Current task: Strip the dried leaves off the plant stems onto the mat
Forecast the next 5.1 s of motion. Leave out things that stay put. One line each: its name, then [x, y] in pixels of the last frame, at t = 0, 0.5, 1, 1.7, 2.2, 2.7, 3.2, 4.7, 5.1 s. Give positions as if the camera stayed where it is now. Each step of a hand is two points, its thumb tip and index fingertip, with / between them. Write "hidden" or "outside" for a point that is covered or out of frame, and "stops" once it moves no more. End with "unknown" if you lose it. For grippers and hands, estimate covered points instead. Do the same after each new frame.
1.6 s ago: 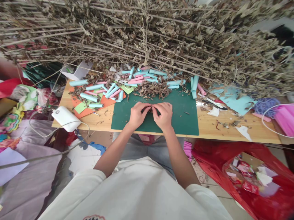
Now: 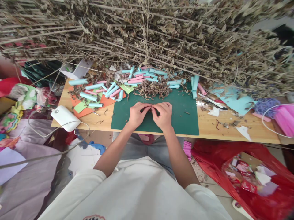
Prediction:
right hand: [153, 108]/[151, 108] [152, 109]/[151, 106] [155, 108]/[155, 109] [154, 107]/[154, 101] [155, 106]/[153, 107] [154, 107]/[152, 107] [153, 108]/[152, 104] [155, 107]/[153, 106] [154, 107]/[152, 108]

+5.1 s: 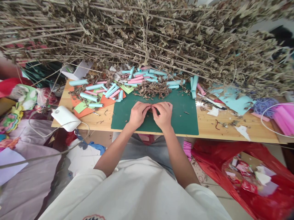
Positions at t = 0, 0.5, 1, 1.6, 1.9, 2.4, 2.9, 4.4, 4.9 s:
left hand: [149, 107]/[151, 106] [149, 107]/[150, 108] [150, 107]/[150, 108] [149, 108]/[151, 107] [149, 106]/[150, 107] [145, 104]/[146, 100] [135, 94]/[137, 95] [151, 107]/[153, 105] [151, 107]/[151, 106]

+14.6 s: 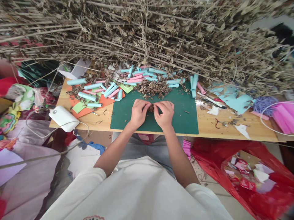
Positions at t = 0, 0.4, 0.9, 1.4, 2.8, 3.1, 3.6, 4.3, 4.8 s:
thin dried plant stem: hidden hidden hidden [142, 74] [150, 104] stops
left hand: [150, 105]/[151, 107] [150, 93]/[152, 90] [154, 81]/[155, 82] [144, 73]/[143, 76] [149, 103]/[148, 106] [150, 102]/[149, 104] [153, 104]/[152, 105] [153, 104]/[152, 107] [151, 104]/[152, 102]

